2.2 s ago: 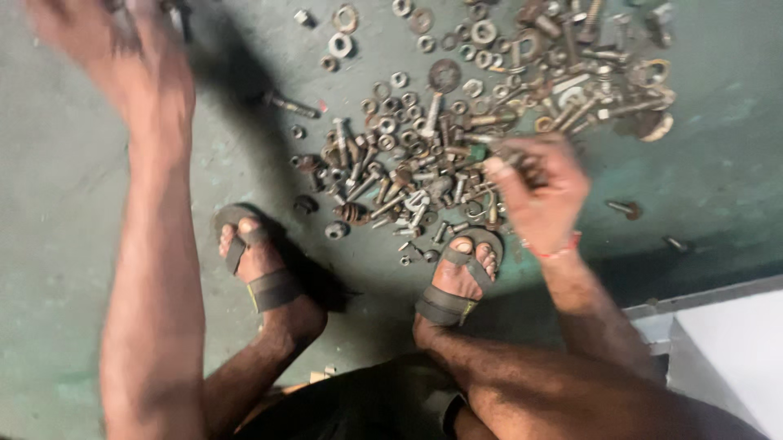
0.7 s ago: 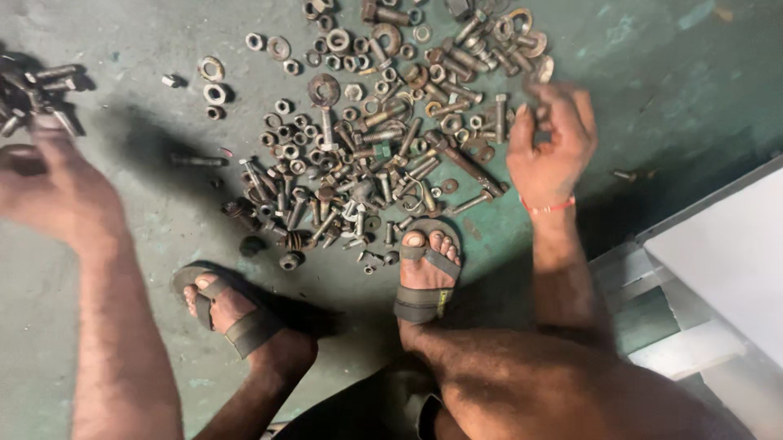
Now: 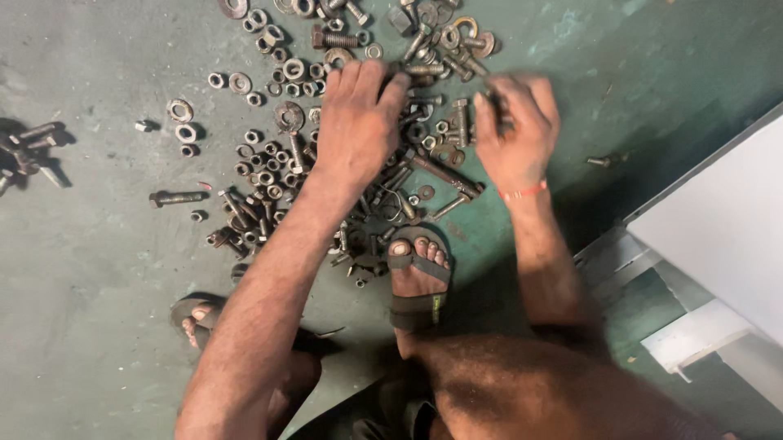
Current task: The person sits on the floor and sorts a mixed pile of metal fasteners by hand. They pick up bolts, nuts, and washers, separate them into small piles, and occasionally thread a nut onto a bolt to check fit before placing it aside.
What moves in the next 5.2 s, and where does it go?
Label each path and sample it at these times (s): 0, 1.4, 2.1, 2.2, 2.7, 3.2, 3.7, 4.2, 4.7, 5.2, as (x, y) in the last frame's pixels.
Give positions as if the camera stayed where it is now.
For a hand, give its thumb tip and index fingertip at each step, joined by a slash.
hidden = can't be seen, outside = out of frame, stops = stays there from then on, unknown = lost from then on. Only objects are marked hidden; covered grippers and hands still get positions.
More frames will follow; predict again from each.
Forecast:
first handful of steel bolts: hidden (396, 184) (368, 195) (369, 196) (369, 200) (361, 212) (368, 222) (369, 216) (395, 193) (396, 196)
short steel bolt: hidden hidden hidden hidden hidden hidden (497, 59) (512, 83) (473, 137) (413, 189)
left hand: (388, 104)/(404, 73) (400, 198)/(387, 173) (359, 207)/(352, 179) (363, 207)/(353, 177) (361, 213)/(352, 183) (352, 217)/(353, 194) (363, 226)/(364, 203) (365, 223)/(367, 199) (416, 197)/(405, 163) (392, 206)/(394, 183)
right hand: (481, 99)/(489, 82) (442, 145)/(441, 128) (481, 56)/(491, 36) (456, 60)/(457, 38) (518, 78)/(526, 63) (502, 90)/(500, 68) (513, 73)/(502, 42) (502, 94)/(510, 67) (491, 143)/(469, 125) (407, 211)/(402, 169)

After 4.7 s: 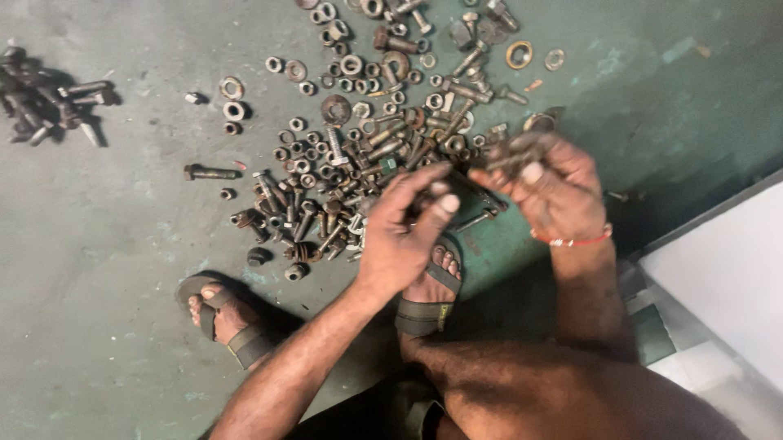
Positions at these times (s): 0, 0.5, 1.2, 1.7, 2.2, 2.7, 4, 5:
first handful of steel bolts: (428, 199) (426, 203) (364, 214) outside hidden hidden hidden hidden
short steel bolt: (514, 156) (444, 198) hidden hidden hidden hidden hidden hidden
dark hex bolt: hidden hidden hidden (481, 32) (252, 136) hidden hidden hidden
left hand: (449, 207)/(443, 172) (421, 212)/(426, 190) (349, 188)/(373, 190) outside outside (215, 219)/(183, 203) (313, 246)/(310, 227) (319, 252)/(327, 237)
right hand: (530, 165)/(512, 145) (436, 219)/(437, 178) (449, 114)/(443, 111) (470, 31)/(475, 7) (237, 141)/(224, 113) (215, 142)/(220, 129) (482, 108)/(478, 99) (451, 188)/(455, 174)

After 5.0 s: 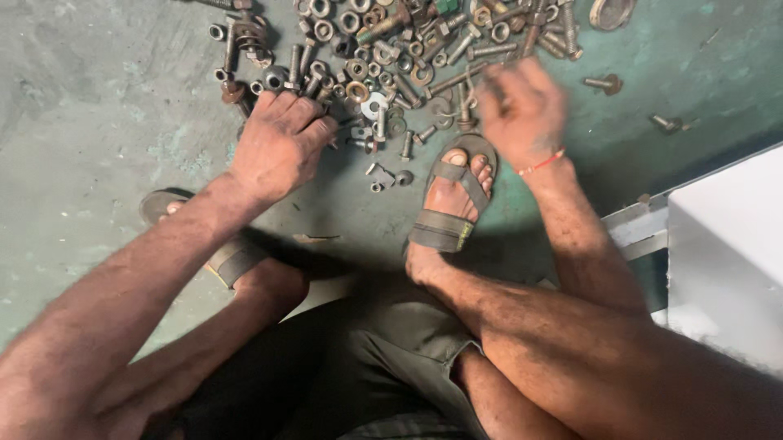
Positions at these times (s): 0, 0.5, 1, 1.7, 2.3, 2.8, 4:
second handful of steel bolts: hidden hidden hidden hidden (461, 82) (465, 82) (507, 146)
bolt with rusty washer: (602, 83) (602, 83) (602, 83) (602, 83) (602, 83) (572, 86) hidden
long rusty bolt: (521, 68) (521, 68) (521, 68) (521, 68) (497, 121) (503, 131) (503, 131)
left hand: (321, 143)/(333, 124) (340, 169)/(351, 148) (402, 120)/(396, 94) (431, 114)/(432, 83) (449, 98)/(448, 78) (446, 113)/(452, 84) (513, 162)/(526, 119)
right hand: (484, 87)/(493, 68) (464, 70)/(485, 41) (535, 128)/(579, 97) (498, 104)/(524, 95) (506, 135)/(531, 127) (563, 93)/(585, 91) (513, 153)/(549, 132)

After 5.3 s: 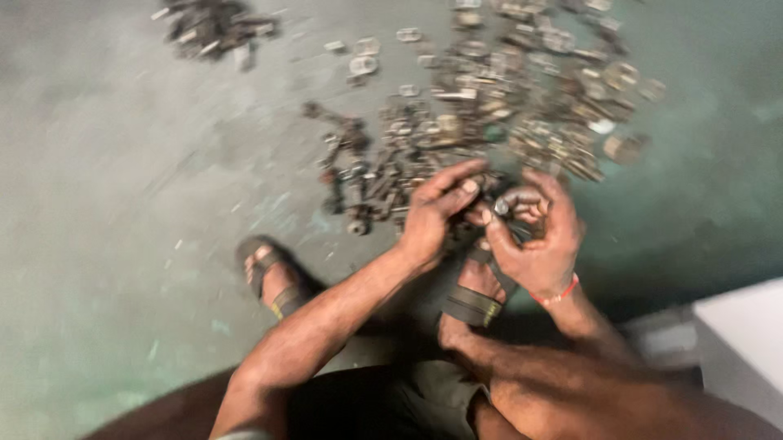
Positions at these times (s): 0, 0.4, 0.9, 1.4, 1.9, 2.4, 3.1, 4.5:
second handful of steel bolts: (482, 196) (295, 107) hidden hidden hidden hidden hidden hidden
left hand: (473, 185)/(485, 162) (299, 106)/(290, 68) unknown
right hand: (491, 211)/(530, 168) (452, 173)/(469, 127) (506, 166)/(509, 150) (555, 160)/(567, 152) (548, 129)/(564, 100) (633, 140)/(650, 120) (579, 180)/(602, 164) (616, 199)/(624, 195)

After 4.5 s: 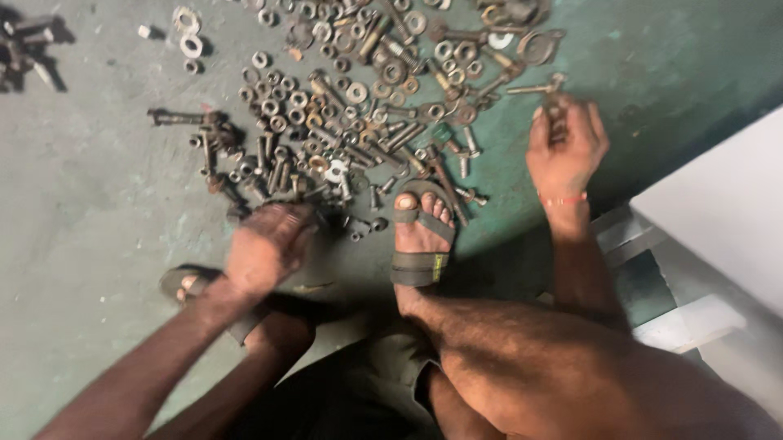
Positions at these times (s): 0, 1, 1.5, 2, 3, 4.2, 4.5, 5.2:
left hand: (308, 232)/(307, 211) (289, 220)/(281, 195) (301, 200)/(309, 175) (305, 228)/(303, 195) (292, 202)/(285, 188) (280, 202)/(275, 185) (291, 232)/(285, 220) (254, 191)/(236, 175)
right hand: (531, 110)/(537, 104) (403, 173)/(399, 146) (378, 196)/(365, 174) (373, 200)/(373, 191) (387, 179)/(384, 163) (376, 176)/(375, 163) (352, 151)/(354, 143) (354, 173)/(352, 161)

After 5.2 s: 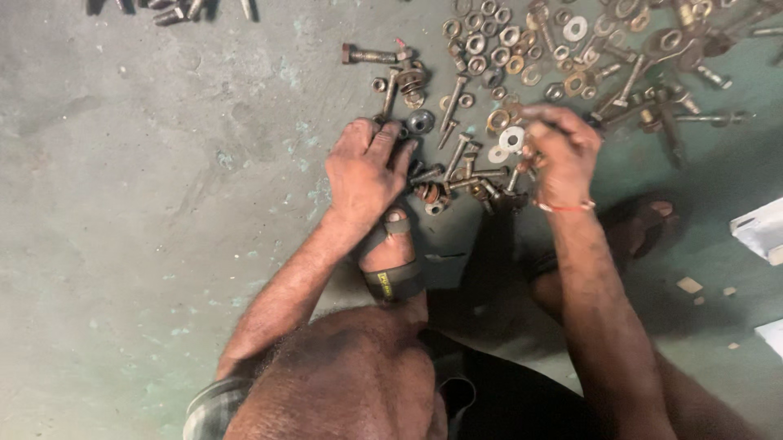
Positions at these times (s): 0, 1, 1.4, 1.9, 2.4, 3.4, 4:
handful of small hex nuts: hidden hidden (354, 141) (169, 116) (172, 116) stops
left hand: (408, 147)/(395, 129) (380, 125)/(377, 103) (328, 138)/(353, 123) (180, 92)/(177, 88) (230, 69)/(207, 44) (420, 42)/(418, 17) (420, 41)/(418, 17)
right hand: (530, 129)/(527, 116) (386, 92)/(379, 73) (401, 140)/(388, 128) outside outside outside outside

